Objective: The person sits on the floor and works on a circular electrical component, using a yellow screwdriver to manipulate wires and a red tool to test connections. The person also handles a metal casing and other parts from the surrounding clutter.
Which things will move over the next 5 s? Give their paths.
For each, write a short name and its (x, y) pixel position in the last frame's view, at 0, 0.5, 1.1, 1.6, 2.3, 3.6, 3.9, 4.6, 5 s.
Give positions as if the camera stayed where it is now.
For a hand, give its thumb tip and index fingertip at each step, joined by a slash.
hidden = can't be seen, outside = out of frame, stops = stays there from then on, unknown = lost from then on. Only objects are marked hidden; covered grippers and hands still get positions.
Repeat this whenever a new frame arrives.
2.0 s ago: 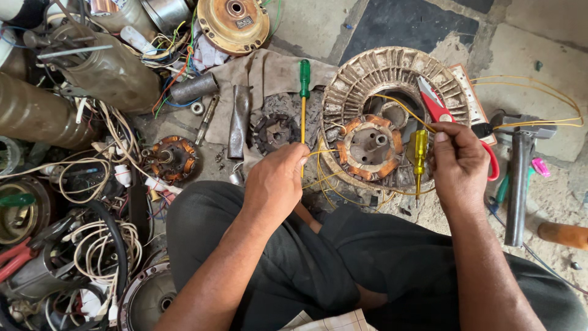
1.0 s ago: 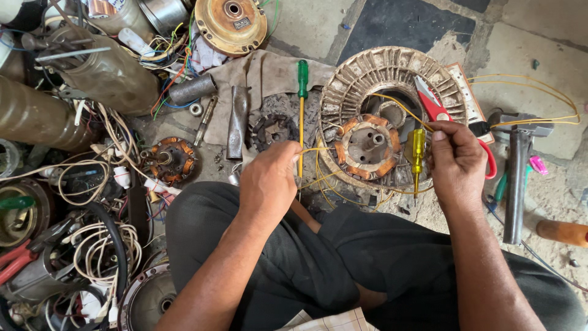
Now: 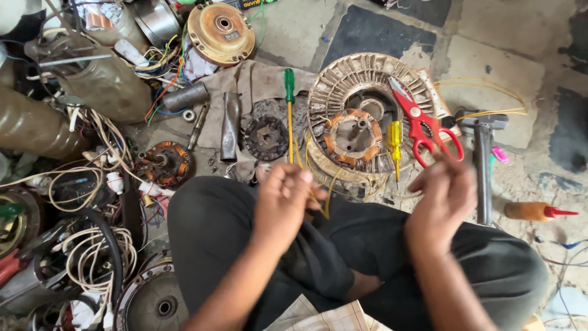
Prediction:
copper-wound fan stator with shaft: (353, 137) (353, 137) (353, 137) (353, 137) (370, 149) (356, 133) (355, 136) stops
yellow-handled screwdriver: (395, 145) (395, 145) (395, 145) (395, 145) (407, 168) (373, 176) (374, 179) stops
yellow test wire: (306, 164) (303, 174) (295, 149) (307, 151) (301, 151) (308, 126) (309, 129) (315, 126) (320, 126)
yellow test wire: (335, 179) (313, 176) (300, 155) (308, 154) (301, 155) (311, 124) (313, 127) (318, 125) (324, 123)
left hand: (307, 173)/(305, 176) (310, 192)/(315, 194) (291, 134)/(294, 138) (307, 135)/(306, 137) (309, 137)/(303, 134) (313, 138)/(317, 138) (313, 142)/(319, 140) (321, 138)/(327, 134) (325, 141)/(329, 138)
right hand: (437, 169)/(433, 161) (328, 210)/(324, 199) (388, 176)/(397, 164) (390, 173)/(397, 159) (378, 179)/(381, 169) (346, 155)/(353, 151) stops

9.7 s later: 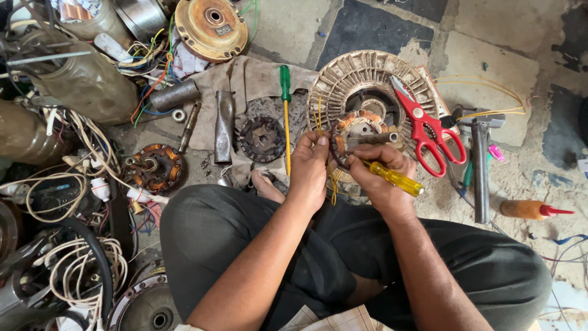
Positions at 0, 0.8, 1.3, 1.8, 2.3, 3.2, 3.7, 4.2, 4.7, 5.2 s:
yellow-handled screwdriver: (391, 176) (385, 178) (376, 181) (372, 175) (374, 171) (371, 172) (375, 176) (376, 180) (381, 182) (385, 175)
right hand: (352, 158)/(357, 154) (346, 161)/(352, 158) (346, 153)/(353, 149) (342, 150)/(347, 143) (343, 148)/(349, 143) (345, 147)/(351, 143) (346, 151)/(352, 147) (347, 155)/(354, 151) stops

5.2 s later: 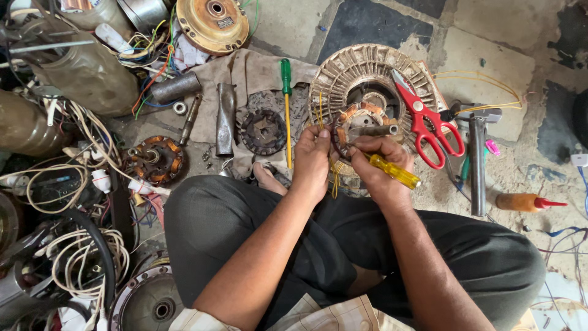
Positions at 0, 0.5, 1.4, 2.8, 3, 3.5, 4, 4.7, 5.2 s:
copper-wound fan stator with shaft: (361, 130) (362, 129) (361, 129) (373, 139) stops
yellow-handled screwdriver: (390, 169) (388, 168) (388, 168) (408, 133) stops
yellow test wire: (320, 120) (319, 120) (318, 119) (319, 165) (340, 174) (319, 172) (333, 152) (327, 149) (331, 147)
yellow test wire: (322, 116) (321, 115) (321, 114) (326, 159) (347, 170) (350, 187) (417, 146) (398, 116) (405, 110)
left hand: (325, 131)/(329, 131) (326, 129)/(330, 128) (326, 129)/(330, 129) (328, 182)/(327, 182) (342, 190)/(341, 188) (330, 186)/(329, 186) (324, 160)/(319, 157) (319, 156)/(311, 155) (321, 156)/(313, 155)
right hand: (353, 152)/(358, 148) (351, 151)/(357, 147) (352, 154)/(359, 150) (406, 168)/(413, 156) (349, 210)/(351, 200) (359, 199)/(360, 196) (432, 154)/(427, 148) (424, 140)/(421, 129) (427, 136)/(423, 128)

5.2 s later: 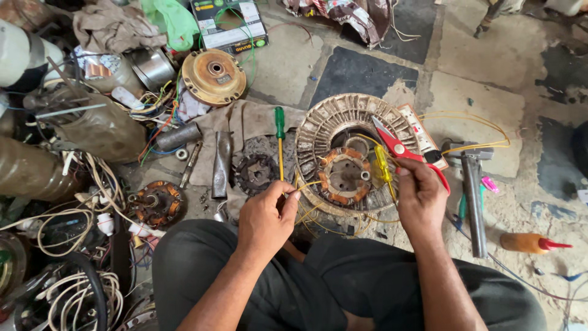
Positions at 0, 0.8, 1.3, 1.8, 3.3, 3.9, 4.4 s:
left hand: (298, 193)/(291, 192) (294, 196)/(286, 196) (289, 192)/(285, 191) (289, 192)/(286, 190) (297, 193)/(297, 186) (292, 179)/(290, 173) (292, 182)/(293, 174)
right hand: (403, 170)/(400, 163) (394, 161)/(390, 152) stops

